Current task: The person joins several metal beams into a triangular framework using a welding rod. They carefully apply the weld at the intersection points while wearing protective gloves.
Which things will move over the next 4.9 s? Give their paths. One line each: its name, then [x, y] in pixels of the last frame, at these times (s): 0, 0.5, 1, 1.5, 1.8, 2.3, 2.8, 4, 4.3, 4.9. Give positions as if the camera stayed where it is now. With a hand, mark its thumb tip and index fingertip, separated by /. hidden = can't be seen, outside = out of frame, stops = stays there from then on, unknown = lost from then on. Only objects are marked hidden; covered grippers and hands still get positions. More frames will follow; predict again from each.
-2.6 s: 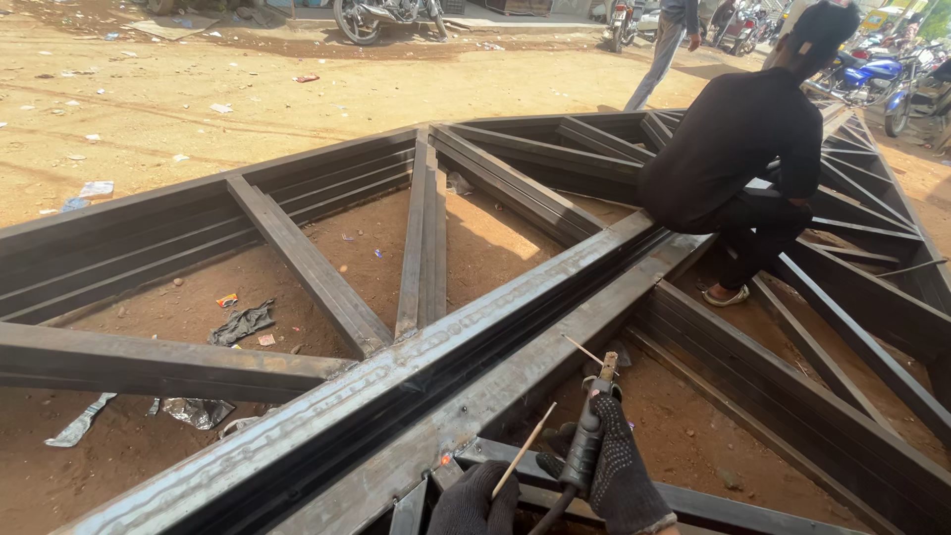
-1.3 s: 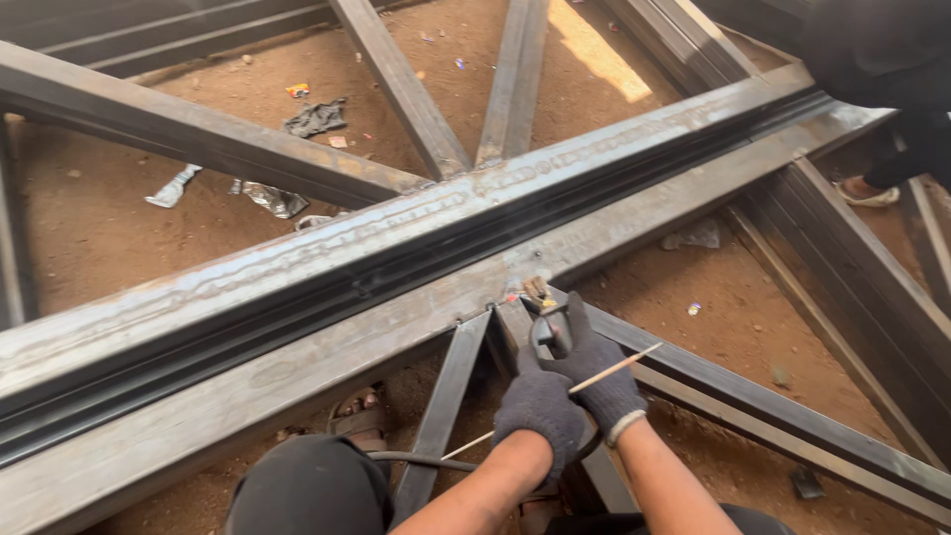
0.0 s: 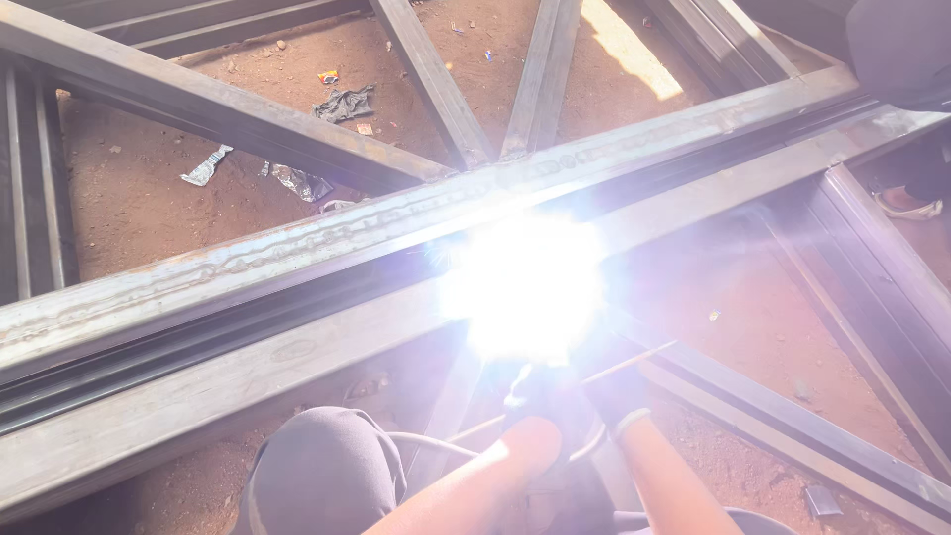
left hand: [582, 399]/[569, 368] [583, 394]/[545, 341] [584, 399]/[578, 388] [580, 399]/[574, 370] [581, 394]/[571, 360] [579, 396]/[541, 330] [580, 393]/[569, 366] [579, 389]/[543, 320] [575, 395]/[541, 330] [576, 393]/[566, 374]

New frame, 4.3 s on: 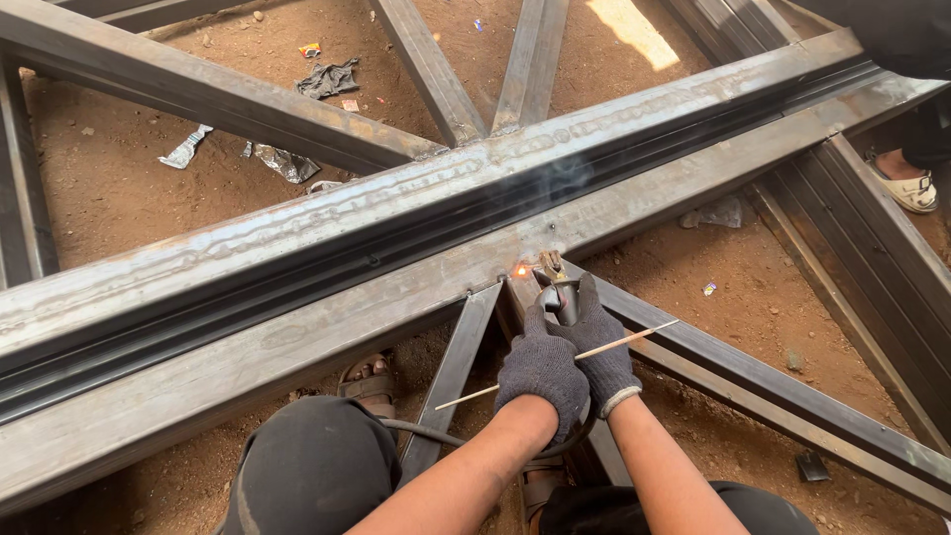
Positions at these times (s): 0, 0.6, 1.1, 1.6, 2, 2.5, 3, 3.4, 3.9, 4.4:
left hand: [572, 374]/[536, 310] [572, 372]/[562, 353] [573, 373]/[558, 338] [570, 372]/[558, 353] [568, 371]/[561, 358] [569, 374]/[538, 309] [568, 375]/[558, 358] [566, 373]/[532, 308] [568, 376]/[526, 309] [568, 370]/[550, 342]
right hand: [537, 322]/[592, 274] [537, 324]/[583, 273] [534, 321]/[588, 270] [532, 324]/[579, 273] [533, 320]/[557, 276] [530, 322]/[580, 271] [529, 324]/[578, 276] [539, 308]/[580, 271] [532, 325]/[576, 276] [529, 324]/[573, 279]

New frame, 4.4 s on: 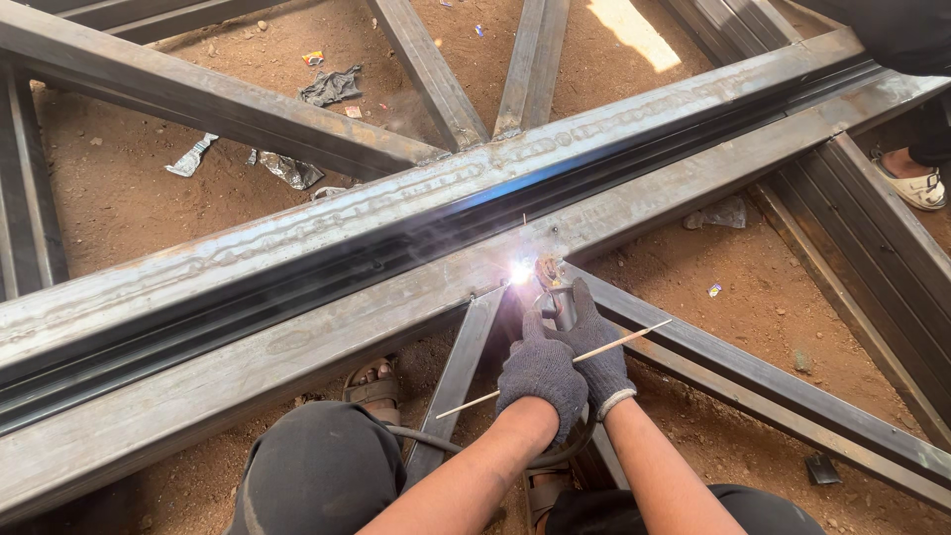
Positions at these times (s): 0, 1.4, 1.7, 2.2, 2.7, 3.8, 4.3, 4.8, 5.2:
left hand: [572, 374]/[553, 346] [574, 373]/[535, 321] [574, 378]/[536, 303] [575, 377]/[538, 316] [574, 381]/[562, 366] [570, 382]/[537, 318] [578, 371]/[538, 295] [574, 373]/[541, 322] [575, 374]/[544, 329]

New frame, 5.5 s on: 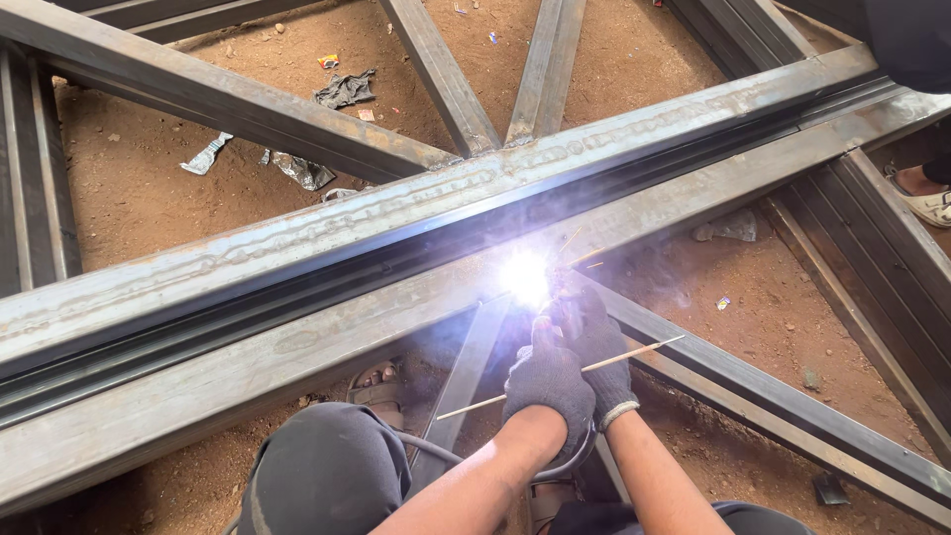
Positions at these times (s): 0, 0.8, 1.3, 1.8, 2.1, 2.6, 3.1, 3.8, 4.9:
left hand: [578, 377]/[542, 333] [582, 377]/[554, 338] [582, 384]/[566, 365] [579, 381]/[549, 334] [582, 381]/[540, 307] [579, 382]/[545, 326] [579, 383]/[542, 323] [583, 380]/[541, 307] [578, 383]/[537, 315]
right hand: [551, 322]/[581, 289] [551, 331]/[593, 282] [544, 330]/[586, 285] [546, 331]/[590, 284] [548, 327]/[600, 276] [548, 332]/[588, 285] stops

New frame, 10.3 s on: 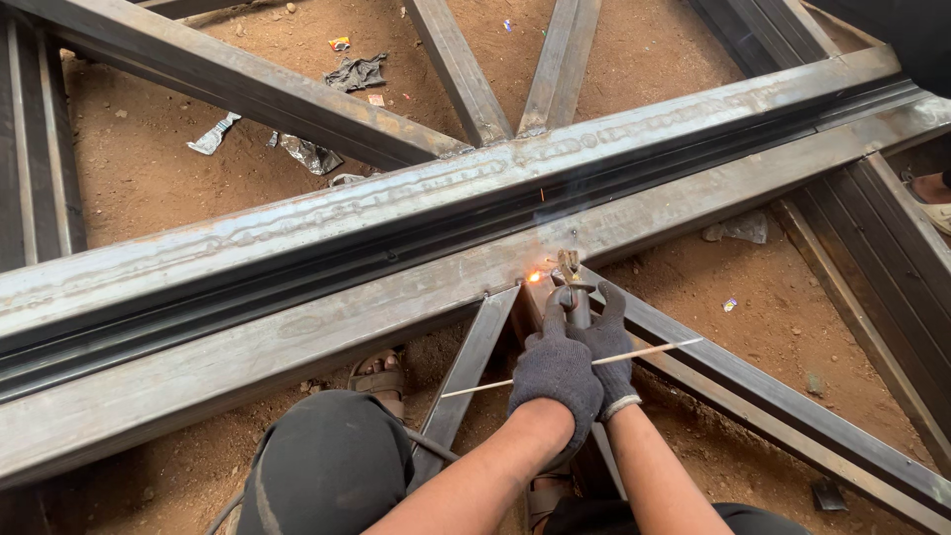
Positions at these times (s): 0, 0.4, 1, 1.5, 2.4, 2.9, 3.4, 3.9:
left hand: [591, 376]/[551, 305] [590, 375]/[555, 308] [587, 375]/[547, 306] [588, 376]/[549, 307] [584, 379]/[550, 312] [587, 376]/[545, 303] [583, 379]/[557, 329] [586, 374]/[549, 297]

